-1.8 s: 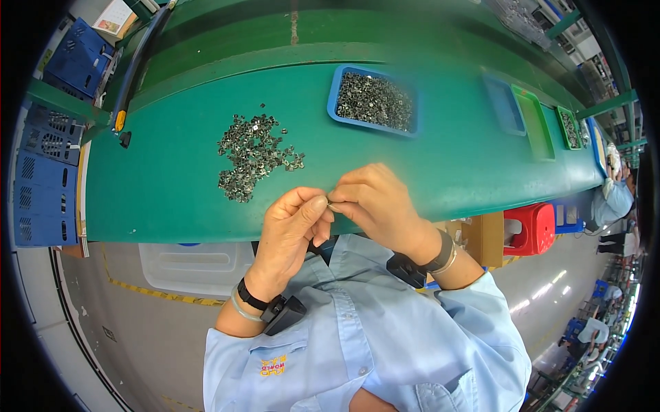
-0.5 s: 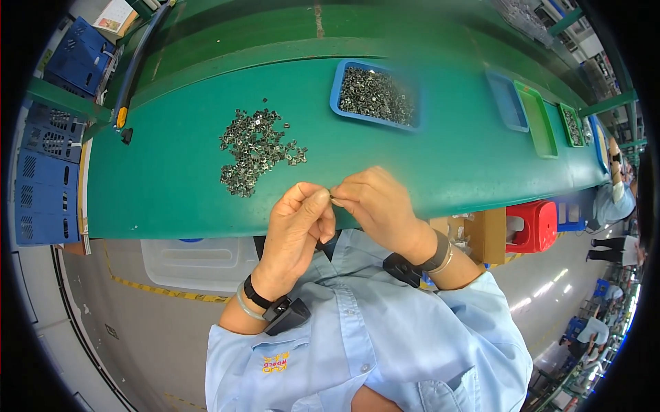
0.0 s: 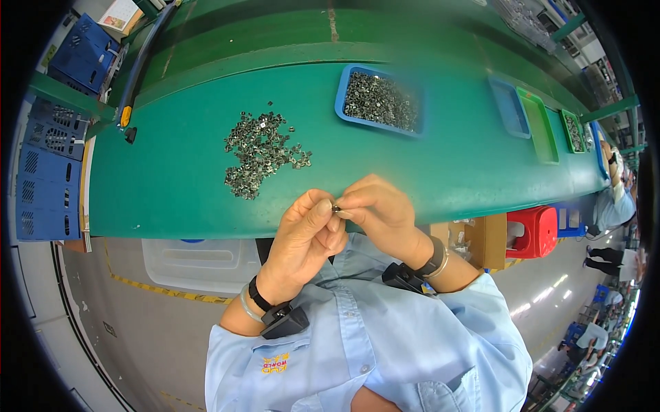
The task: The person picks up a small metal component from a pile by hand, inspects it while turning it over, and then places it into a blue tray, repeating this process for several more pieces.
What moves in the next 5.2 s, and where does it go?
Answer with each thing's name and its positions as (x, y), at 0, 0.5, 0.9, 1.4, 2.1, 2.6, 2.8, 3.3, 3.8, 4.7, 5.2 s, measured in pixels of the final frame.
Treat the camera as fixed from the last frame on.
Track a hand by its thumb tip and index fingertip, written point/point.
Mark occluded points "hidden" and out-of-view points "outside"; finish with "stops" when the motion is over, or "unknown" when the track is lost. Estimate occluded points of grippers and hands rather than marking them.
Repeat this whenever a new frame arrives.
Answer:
small metal component: hidden hidden hidden hidden (324, 169) (328, 189) (329, 192) (329, 200) (329, 197) (329, 206) (333, 206)
left hand: (321, 201)/(329, 208) (324, 198)/(330, 204) (319, 198)/(328, 201) (298, 198)/(304, 198) (305, 180)/(315, 181) (317, 188)/(331, 191) (316, 188)/(329, 195) (321, 196)/(326, 199) (318, 193)/(322, 198) (318, 198)/(322, 204) (319, 197)/(327, 205)
right hand: (340, 212)/(343, 205) (339, 210)/(340, 203) (339, 209)/(342, 202) (391, 114)/(390, 103) (334, 174)/(331, 160) (338, 195)/(337, 183) (340, 198)/(339, 186) (337, 204)/(336, 194) (338, 202)/(339, 194) (335, 210)/(336, 202) (339, 207)/(340, 201)

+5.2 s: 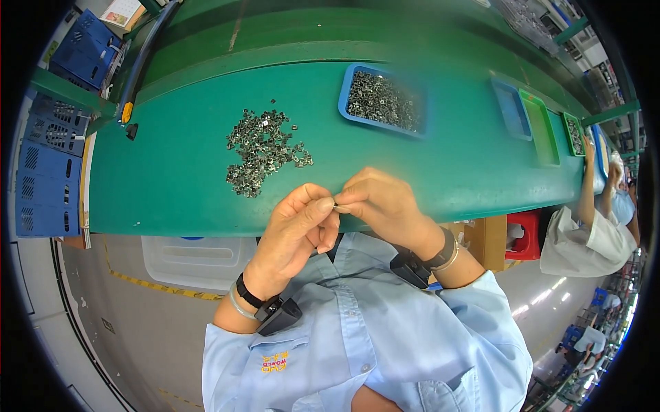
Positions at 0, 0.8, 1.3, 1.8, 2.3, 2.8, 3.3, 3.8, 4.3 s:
small metal component: hidden hidden (322, 163) (334, 181) (337, 191) (328, 203) (333, 201) (332, 205) (329, 204)
left hand: (322, 196)/(329, 205) (278, 188)/(287, 189) (291, 182)/(301, 184) (322, 180)/(331, 181) (325, 188)/(332, 192) (319, 200)/(325, 201) (318, 198)/(325, 200) (318, 200)/(323, 205) (311, 193)/(320, 205)
right hand: (342, 207)/(342, 201) (344, 150)/(345, 141) (331, 169)/(332, 158) (344, 184)/(343, 173) (345, 196)/(344, 184) (335, 208)/(336, 199) (336, 205)/(339, 196) (334, 209)/(338, 204) (333, 207)/(335, 202)

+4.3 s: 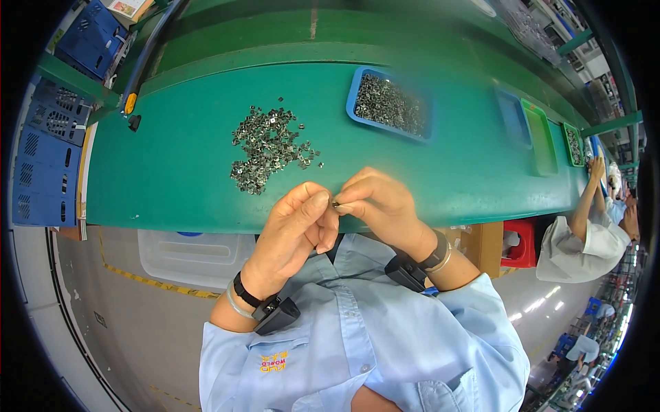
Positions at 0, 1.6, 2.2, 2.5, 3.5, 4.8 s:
small metal component: (321, 165) (329, 196) (336, 203) (335, 207) (341, 208) (346, 201)
left hand: (318, 192)/(326, 204) (318, 188)/(330, 195) (324, 197)/(333, 203) (326, 199)/(333, 204) (326, 201)/(332, 208) (334, 197)/(341, 203)
right hand: (339, 207)/(341, 201) (336, 202)/(338, 188) (344, 207)/(345, 197) (342, 211)/(343, 201) (343, 211)/(346, 204) (355, 201)/(359, 194)

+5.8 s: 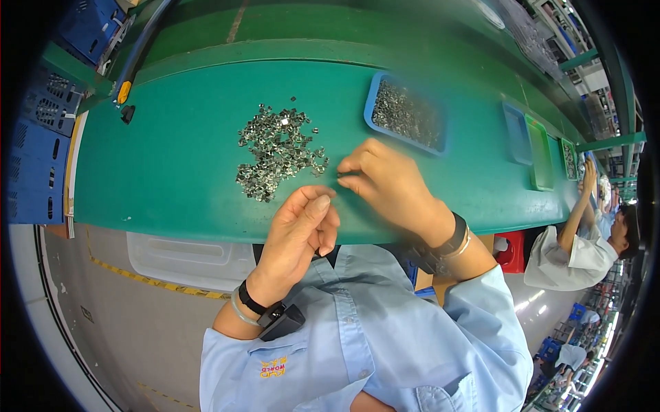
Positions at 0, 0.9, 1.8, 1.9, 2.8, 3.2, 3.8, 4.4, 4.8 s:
small metal component: (338, 175) (356, 213) (356, 224) (360, 225) (359, 219) (357, 220) (363, 220) (359, 224) (359, 219)
left hand: (322, 198)/(332, 199) (344, 210)/(355, 213) (347, 216)/(351, 220) (349, 217)/(351, 220) (347, 212)/(352, 217) stops
right hand: (346, 182)/(346, 169) (363, 219)/(367, 210) (361, 228)/(367, 220) (362, 230)/(369, 221) (365, 224)/(369, 215) stops

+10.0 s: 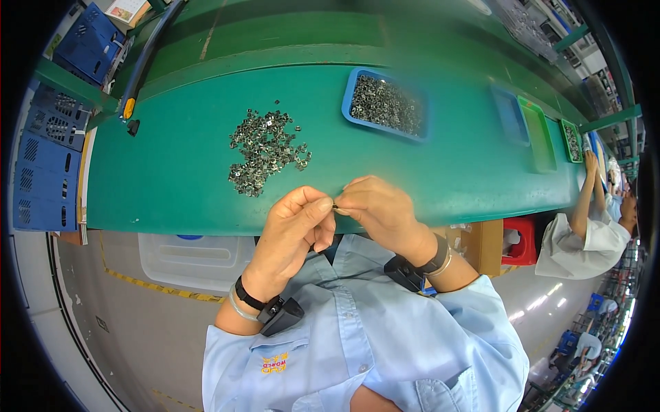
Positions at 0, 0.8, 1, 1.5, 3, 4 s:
small metal component: hidden hidden hidden hidden (324, 178) (331, 192)
left hand: (323, 199)/(327, 206) (327, 196)/(330, 206) (329, 194)/(335, 203) (332, 194)/(336, 205) (311, 179)/(324, 182) (318, 188)/(332, 194)
right hand: (341, 210)/(342, 202) (343, 206)/(342, 199) (346, 203)/(343, 195) (350, 200)/(344, 195) (334, 180)/(333, 169) (341, 201)/(343, 189)

